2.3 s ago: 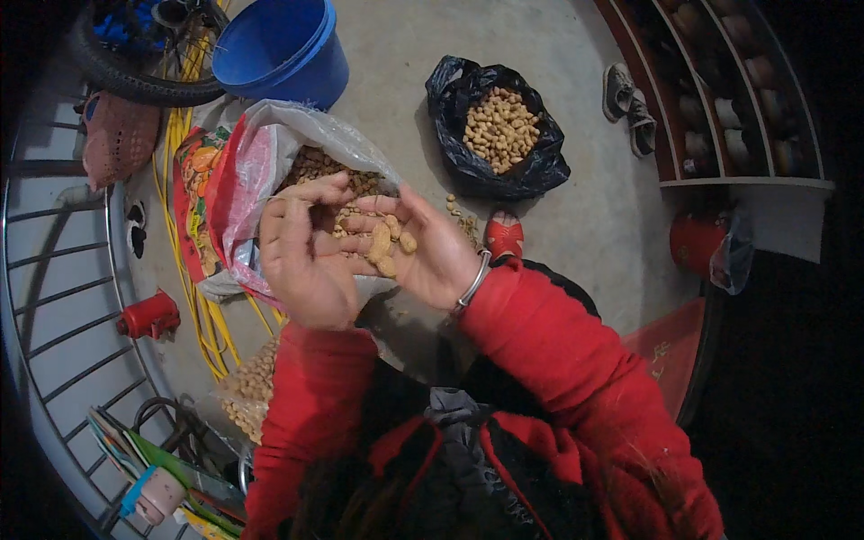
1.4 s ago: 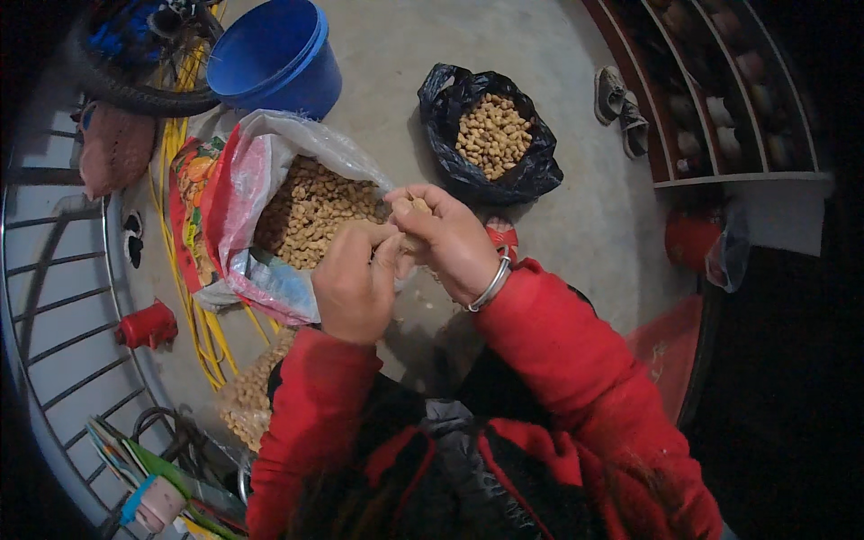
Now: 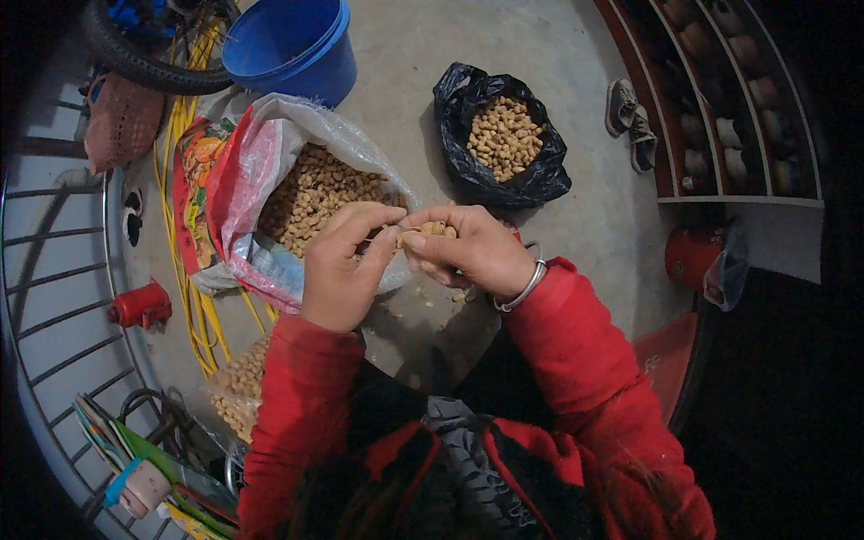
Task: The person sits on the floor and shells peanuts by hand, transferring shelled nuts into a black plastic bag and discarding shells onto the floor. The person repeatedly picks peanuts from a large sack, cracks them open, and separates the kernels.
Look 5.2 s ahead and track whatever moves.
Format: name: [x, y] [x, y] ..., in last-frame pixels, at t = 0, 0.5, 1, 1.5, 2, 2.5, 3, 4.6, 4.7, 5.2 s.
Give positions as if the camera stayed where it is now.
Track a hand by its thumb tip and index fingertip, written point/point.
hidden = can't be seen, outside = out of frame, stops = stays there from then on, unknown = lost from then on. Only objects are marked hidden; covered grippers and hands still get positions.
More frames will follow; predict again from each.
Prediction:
handful of peanuts: [431, 236] [440, 233] [442, 231] [441, 215] [447, 225] [449, 218] [445, 222] [460, 240] [473, 235] [461, 235]
single peanut pod: hidden hidden hidden hidden hidden hidden hidden [419, 230] [438, 215] [421, 211]
left hand: [385, 230]/[395, 214] [376, 229]/[375, 220] [403, 239]/[403, 215] [405, 235]/[406, 231] [408, 245]/[409, 241] [406, 233]/[404, 223] [413, 243]/[417, 235] [408, 249]/[411, 243] [407, 250]/[411, 245] [394, 252]/[399, 232]
right hand: [409, 237]/[400, 240] [434, 201]/[420, 203] [429, 202]/[428, 217] [415, 213]/[417, 207] [425, 212]/[426, 218] [424, 220]/[422, 218] [416, 230]/[422, 218] [441, 203]/[442, 216] [455, 194]/[455, 212] [447, 192]/[442, 203]

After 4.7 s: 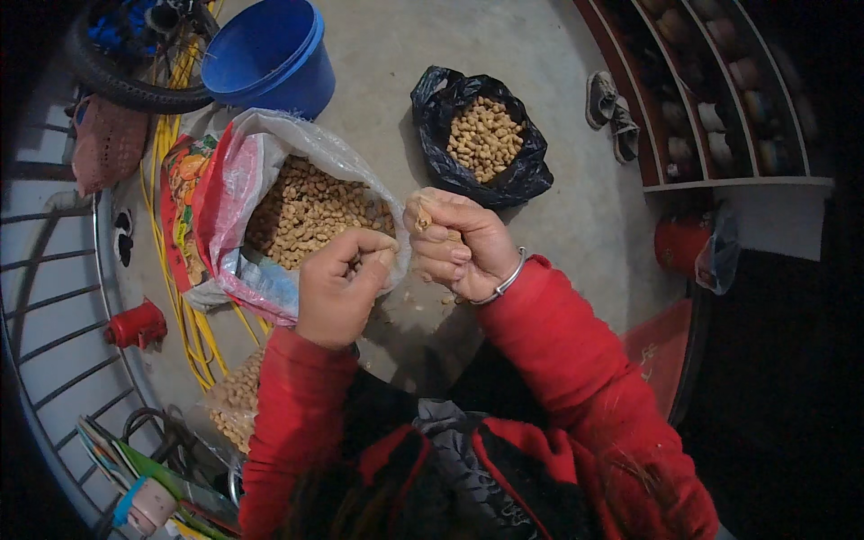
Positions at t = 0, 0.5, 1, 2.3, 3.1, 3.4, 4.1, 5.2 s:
handful of peanuts: [448, 238] [438, 238] [424, 254] [414, 218] hidden hidden hidden hidden
single peanut pod: [423, 219] [406, 216] [388, 162] [388, 162] [388, 162] [388, 162] hidden hidden
left hand: [385, 256]/[389, 251] [374, 259]/[379, 239] [368, 227]/[373, 214] [403, 246]/[399, 223] [342, 222]/[336, 219] [382, 163]/[379, 160] [383, 173]/[378, 169] [291, 234]/[277, 219]
right hand: [428, 198]/[429, 216] [420, 196]/[417, 208] [405, 201]/[382, 227] [436, 178]/[396, 190] [493, 151]/[493, 146] [451, 225]/[447, 219] [428, 225]/[427, 220] [387, 227]/[373, 212]

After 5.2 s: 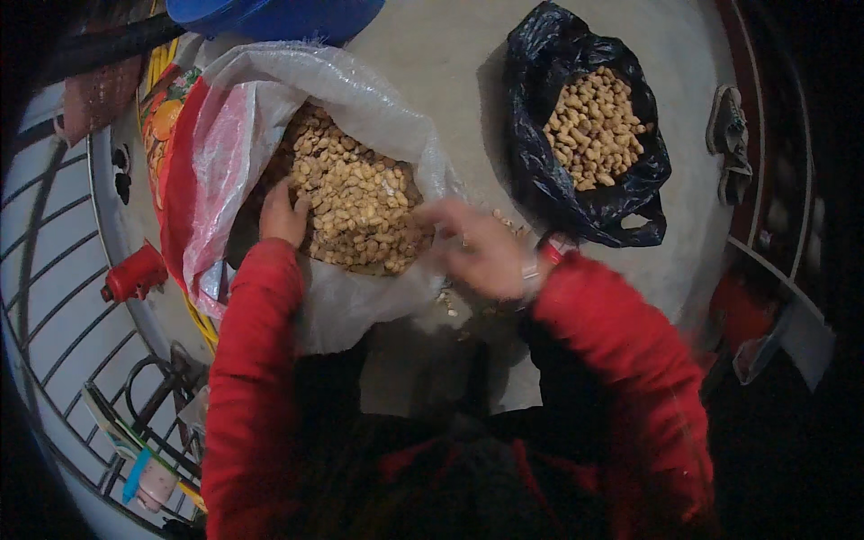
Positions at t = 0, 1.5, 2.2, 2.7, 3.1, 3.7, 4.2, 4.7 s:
handful of peanuts: hidden hidden [287, 518] [318, 454] [357, 438] [407, 449] [381, 460] [458, 466]
few peanut pods: hidden hidden hidden [180, 500] [201, 482] [341, 487] [254, 473] [278, 469]
left hand: [305, 199]/[288, 176] [415, 268]/[420, 252] [202, 504]/[230, 492] [154, 491]/[161, 500] [136, 444]/[145, 448] [396, 483]/[381, 469] [285, 471]/[273, 449] [334, 474]/[338, 442]
right hand: [437, 253]/[420, 223] [412, 163]/[425, 140] [363, 537]/[272, 468] [355, 430]/[249, 394] [419, 399]/[293, 373] [498, 434]/[340, 383] [395, 440]/[333, 410] [519, 441]/[360, 408]

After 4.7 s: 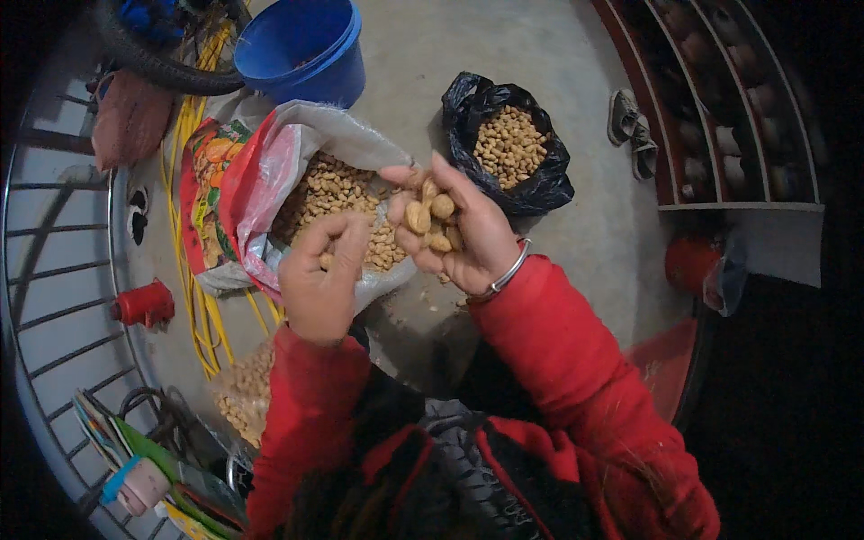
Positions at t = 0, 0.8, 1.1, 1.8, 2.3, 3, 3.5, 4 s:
handful of peanuts: [433, 219] [462, 186] [448, 189] [439, 200] [429, 207] [466, 199] hidden hidden
few peanut pods: [327, 261] [341, 279] [353, 261] [370, 252] [392, 243] [419, 231] [410, 214] [411, 203]
left hand: [368, 234]/[370, 226] [373, 258]/[378, 258] [385, 235]/[380, 213] [403, 225]/[393, 190] [447, 250]/[451, 224] [453, 206]/[441, 176] [389, 186]/[402, 163] [388, 197]/[392, 151]
right hand: [442, 156]/[386, 176] [487, 139]/[436, 136] [480, 143]/[428, 134] [471, 154]/[416, 148] [456, 168]/[410, 173] [494, 163]/[456, 165] [529, 127]/[487, 129] [444, 174]/[401, 176]

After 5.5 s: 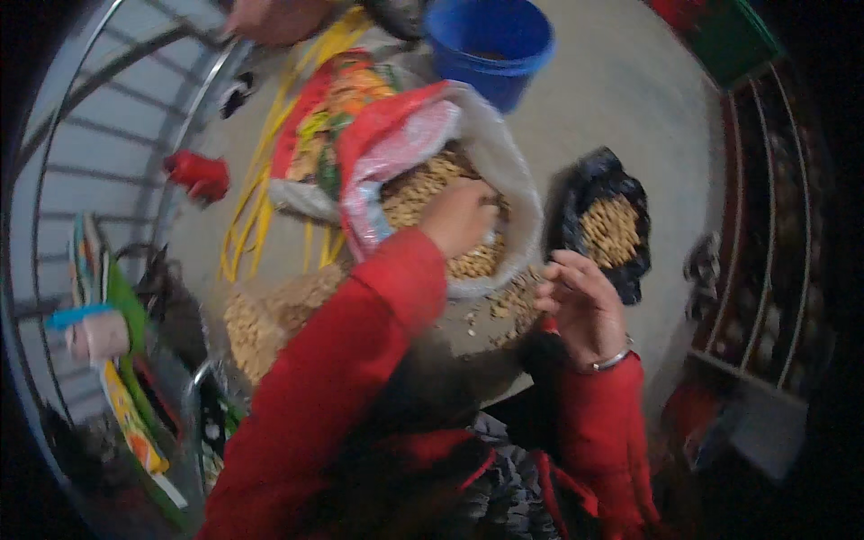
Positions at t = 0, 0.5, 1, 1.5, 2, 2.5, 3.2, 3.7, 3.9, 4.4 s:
left hand: [492, 209]/[488, 198] [139, 338]/[113, 328] [162, 360]/[137, 367] [157, 360]/[132, 361] [396, 279]/[396, 261] [433, 226]/[428, 213] [459, 235]/[464, 208] [468, 196]/[459, 175] [478, 259]/[485, 245] [452, 205]/[444, 197]
right hand: [577, 270]/[561, 255] [560, 256]/[547, 251] [557, 264]/[547, 258] [560, 271]/[550, 262] [596, 339]/[583, 323] [590, 359]/[577, 348] [598, 338]/[584, 329] [600, 325]/[588, 313] [596, 327]/[584, 317] [574, 348]/[558, 339]

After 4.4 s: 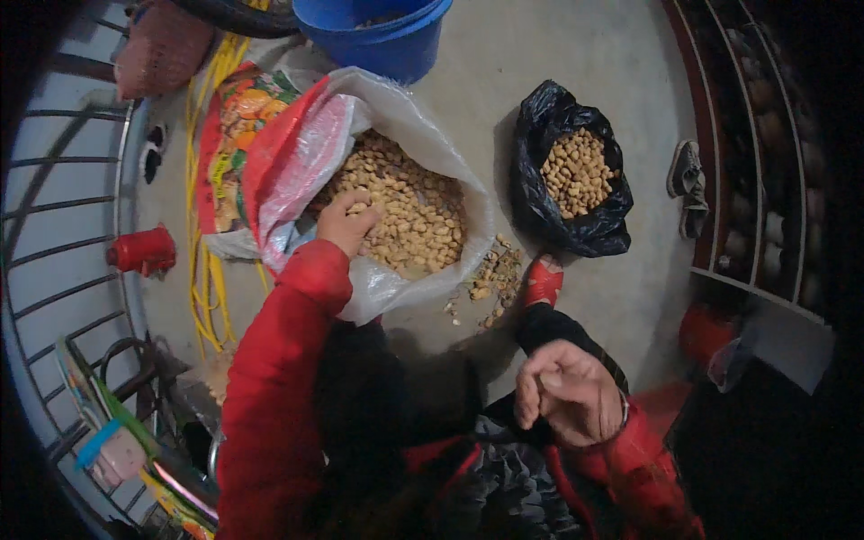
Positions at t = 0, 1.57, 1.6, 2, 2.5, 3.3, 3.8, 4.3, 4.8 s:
handful of peanuts: [358, 208] [361, 216] [355, 217] [426, 259] [424, 265] [420, 275] [443, 332] [420, 273] [405, 262]
left hand: [379, 209]/[370, 200] [376, 211]/[369, 195] [371, 209]/[365, 193] [461, 255]/[462, 239] [447, 264]/[451, 255] [453, 274]/[451, 266] [481, 340]/[483, 332] [458, 277]/[455, 248] [441, 260]/[433, 253]
right hand: [552, 376]/[531, 368] [540, 214]/[513, 201] [545, 216]/[518, 201] [499, 244]/[480, 221] [476, 274]/[477, 261] [516, 253]/[502, 232] [490, 276]/[471, 238] [492, 280]/[490, 257] [582, 275]/[552, 259]

